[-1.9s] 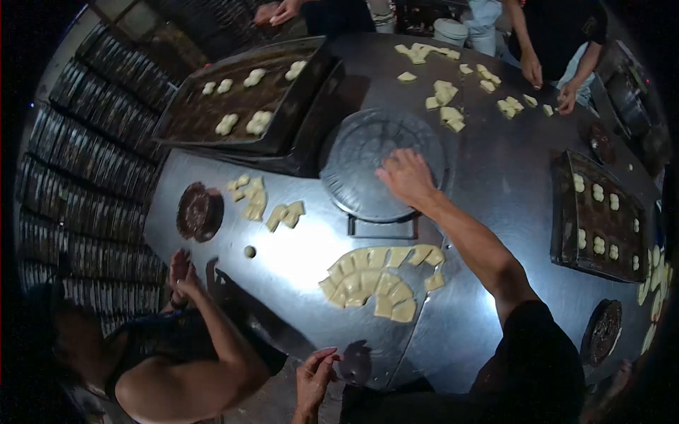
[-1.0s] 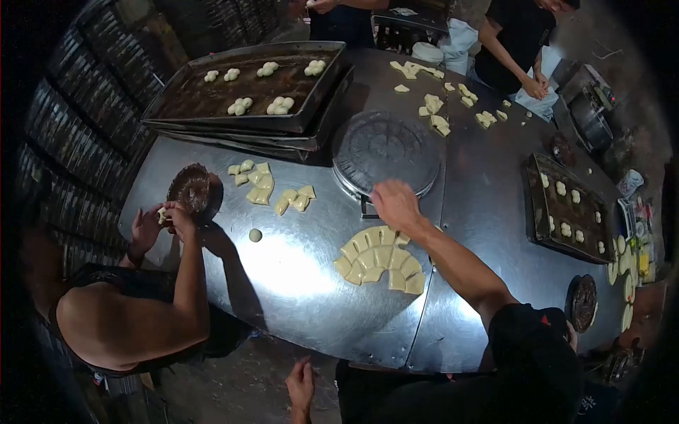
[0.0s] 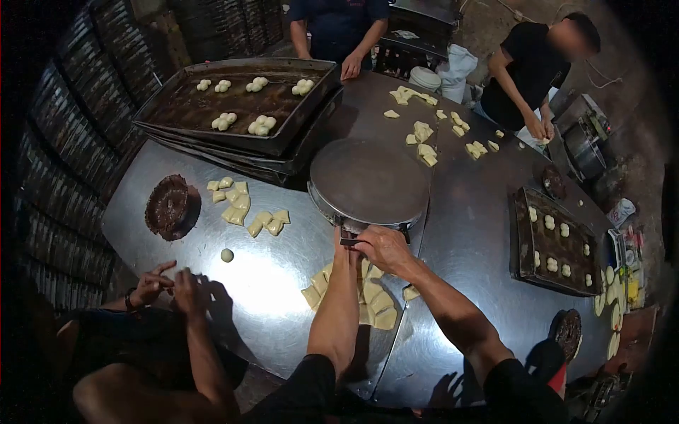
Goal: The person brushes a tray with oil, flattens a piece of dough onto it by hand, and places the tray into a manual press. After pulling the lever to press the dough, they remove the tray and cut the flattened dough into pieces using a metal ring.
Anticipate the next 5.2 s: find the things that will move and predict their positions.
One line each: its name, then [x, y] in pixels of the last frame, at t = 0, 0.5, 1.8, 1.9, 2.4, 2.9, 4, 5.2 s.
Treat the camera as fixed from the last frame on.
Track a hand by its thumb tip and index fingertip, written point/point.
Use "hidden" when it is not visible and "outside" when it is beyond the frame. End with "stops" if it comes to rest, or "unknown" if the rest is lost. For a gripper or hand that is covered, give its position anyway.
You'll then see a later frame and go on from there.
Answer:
round metal pan with handle: [368, 182] [371, 178] [363, 129] [362, 118] [360, 130] [373, 123] [406, 99] [473, 410]
left hand: [340, 215]/[352, 212] [368, 232]/[371, 224] [381, 155]/[379, 148] [384, 160]/[380, 152] [411, 142]/[414, 137] [419, 157]/[419, 153] [349, 329]/[349, 319] [473, 340]/[464, 331]
right hand: [360, 246]/[361, 241] [368, 239]/[370, 234] [396, 139]/[398, 136] [395, 122]/[401, 123] [390, 154]/[400, 150] [404, 147]/[411, 150] [428, 98]/[432, 102] outside

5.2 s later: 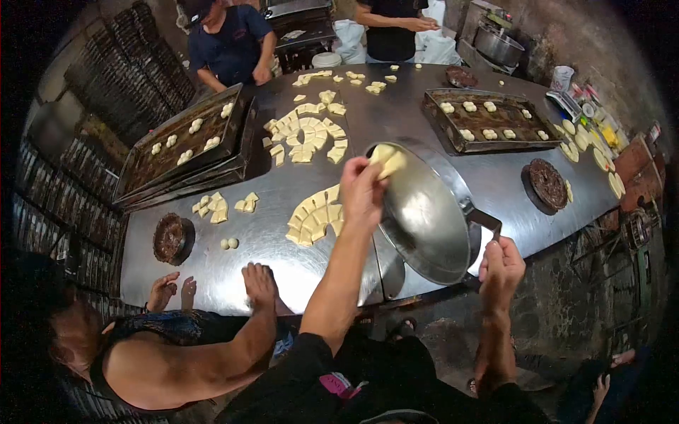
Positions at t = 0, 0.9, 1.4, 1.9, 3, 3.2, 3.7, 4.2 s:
round metal pan with handle: [422, 212] [582, 297] [588, 256] [606, 238] [595, 188] [594, 188] [588, 191] [587, 193]
wooden brush with orange tip: hidden hidden [609, 166] [609, 166] [611, 161] [610, 158] [604, 134] [609, 133]
left hand: [379, 162]/[368, 160] [531, 256]/[532, 256] [574, 236]/[571, 224] [602, 219]/[598, 211] [590, 185]/[584, 185] [596, 188]/[592, 189] [594, 190]/[590, 192] [590, 196]/[586, 193]
right hand: [490, 241]/[487, 242] [587, 350]/[581, 349] [585, 301]/[583, 302] [599, 276]/[599, 274] [607, 167]/[607, 165] [608, 166]/[607, 163] [602, 132]/[602, 131] [615, 139]/[614, 137]

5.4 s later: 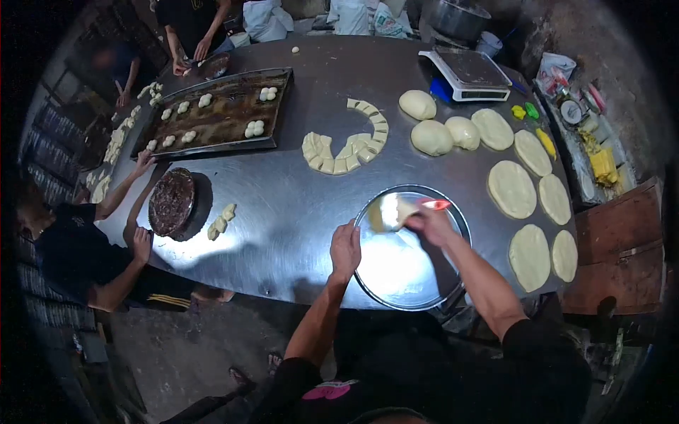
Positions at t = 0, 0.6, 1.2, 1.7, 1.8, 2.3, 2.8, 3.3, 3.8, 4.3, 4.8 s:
round metal pan with handle: [410, 248] [370, 242] [361, 236] [357, 235] [366, 236] [363, 235] [363, 235] [363, 235] [363, 235] [375, 258] [388, 264]
wooden brush with orange tip: [403, 211] [412, 220] [403, 267] [533, 255] [538, 254] [564, 255] stops
flat round dough disc: [529, 258] [529, 258] [529, 258] [529, 258] [529, 258] [528, 259] [529, 258] [513, 221] [364, 233] [372, 257] [385, 264]
left hand: [356, 229]/[353, 221] [313, 234]/[313, 228] [307, 229]/[306, 225] [316, 224]/[301, 207] [358, 219]/[347, 201] [548, 233]/[552, 221] [550, 241]/[546, 238] [514, 209]/[507, 204] [350, 212]/[347, 195] [373, 251]/[375, 223] [388, 258]/[395, 233]
right hand: [418, 203]/[416, 205] [417, 239]/[411, 232] [416, 284]/[418, 281] [543, 265]/[545, 261] [547, 266]/[548, 260] [544, 251]/[551, 240] [552, 258]/[546, 253] [535, 240]/[534, 223] [393, 218]/[402, 204] [372, 234]/[390, 218] [399, 254]/[414, 234]

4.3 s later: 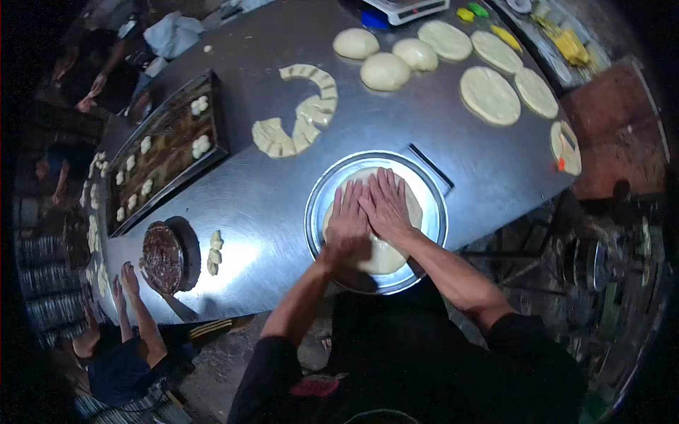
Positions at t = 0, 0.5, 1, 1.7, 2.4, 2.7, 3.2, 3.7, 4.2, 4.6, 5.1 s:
round metal pan with handle: [376, 222] [391, 222] [394, 217] [385, 227] [383, 225] [382, 225] [388, 233] [379, 232] [375, 234] [359, 240] [356, 229]
flat round dough disc: [372, 220] [389, 221] [389, 215] [383, 226] [383, 225] [379, 223] [386, 230] [377, 231] [374, 235] [362, 240] [358, 230]
left hand: [370, 217]/[360, 188] [389, 218]/[385, 190] [344, 168]/[337, 148] [328, 198]/[332, 177] [364, 215]/[346, 190] [361, 218]/[347, 195] [378, 210]/[372, 181] [362, 216]/[350, 190] [321, 224]/[309, 206] [279, 230]/[268, 219] [291, 219]/[286, 202]
right hand: [362, 200]/[373, 175] [398, 210]/[406, 182] [370, 195]/[372, 167] [361, 215]/[359, 184] [374, 193]/[378, 171] [371, 202]/[371, 178] [384, 213]/[394, 181] [371, 211]/[379, 180] [354, 214]/[353, 181] [310, 267]/[303, 238] [318, 222]/[315, 193]

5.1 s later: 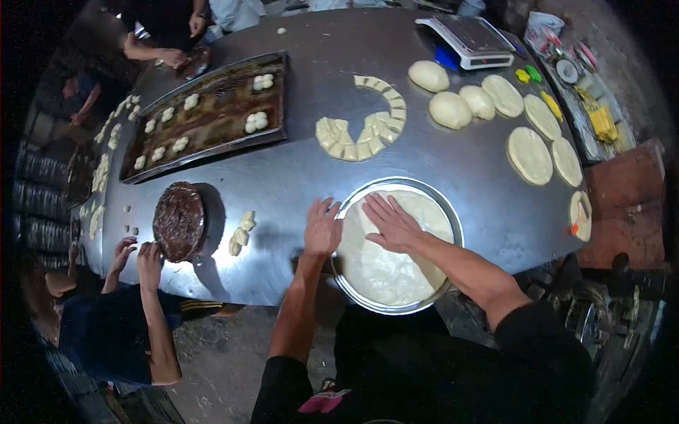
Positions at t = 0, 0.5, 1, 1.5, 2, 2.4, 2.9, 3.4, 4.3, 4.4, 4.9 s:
round metal pan with handle: [397, 246] [404, 247] [403, 242] [400, 243] [399, 249] [397, 248] [399, 257] [403, 257] [415, 251] stops
flat round dough disc: [396, 248] [403, 247] [402, 243] [399, 243] [398, 248] [397, 247] [398, 256] [402, 256] [416, 252] stops
left hand: [340, 220]/[339, 203] [348, 212]/[341, 193] [403, 221]/[404, 201] [344, 227]/[342, 210] [388, 225]/[378, 196] [392, 223]/[387, 197] [398, 236]/[396, 209] [398, 236]/[396, 209] [359, 218]/[357, 210] [365, 209]/[368, 197] [355, 221]/[357, 200]
right hand: [367, 231]/[369, 202] [384, 231]/[387, 201] [413, 213]/[417, 193] [364, 227]/[366, 201] [406, 222]/[412, 197] unknown

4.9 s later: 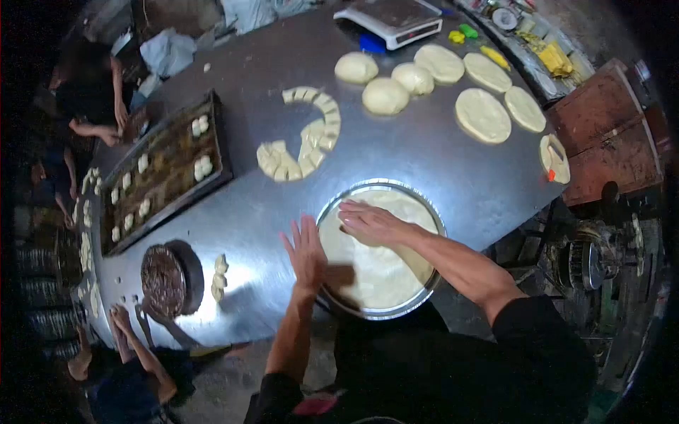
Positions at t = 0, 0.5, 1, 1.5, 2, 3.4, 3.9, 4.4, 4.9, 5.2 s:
round metal pan with handle: [379, 249] [371, 248] [367, 251] [373, 255] [376, 254] [526, 308] [559, 277] [572, 272] stops
flat round dough disc: [379, 249] [371, 248] [366, 251] [372, 256] [376, 254] [530, 309] [560, 282] hidden hidden hidden
long metal press lever: hidden hidden hidden hidden hidden [642, 193] [642, 193] [657, 206] [615, 285] [576, 279]
left hand: [314, 238]/[309, 218] [353, 231]/[341, 207] [358, 232]/[345, 207] [343, 229]/[336, 206] [324, 249]/[313, 230] [507, 311]/[507, 305] [545, 300]/[540, 303] [647, 249]/[651, 241] [619, 361]/[621, 356] [575, 371]/[575, 369]
right hand: [353, 229]/[351, 204] [379, 230]/[381, 198] [377, 231]/[381, 204] [368, 223]/[372, 201] [361, 239]/[361, 210] [527, 345]/[519, 341] [563, 310]/[561, 313] unknown

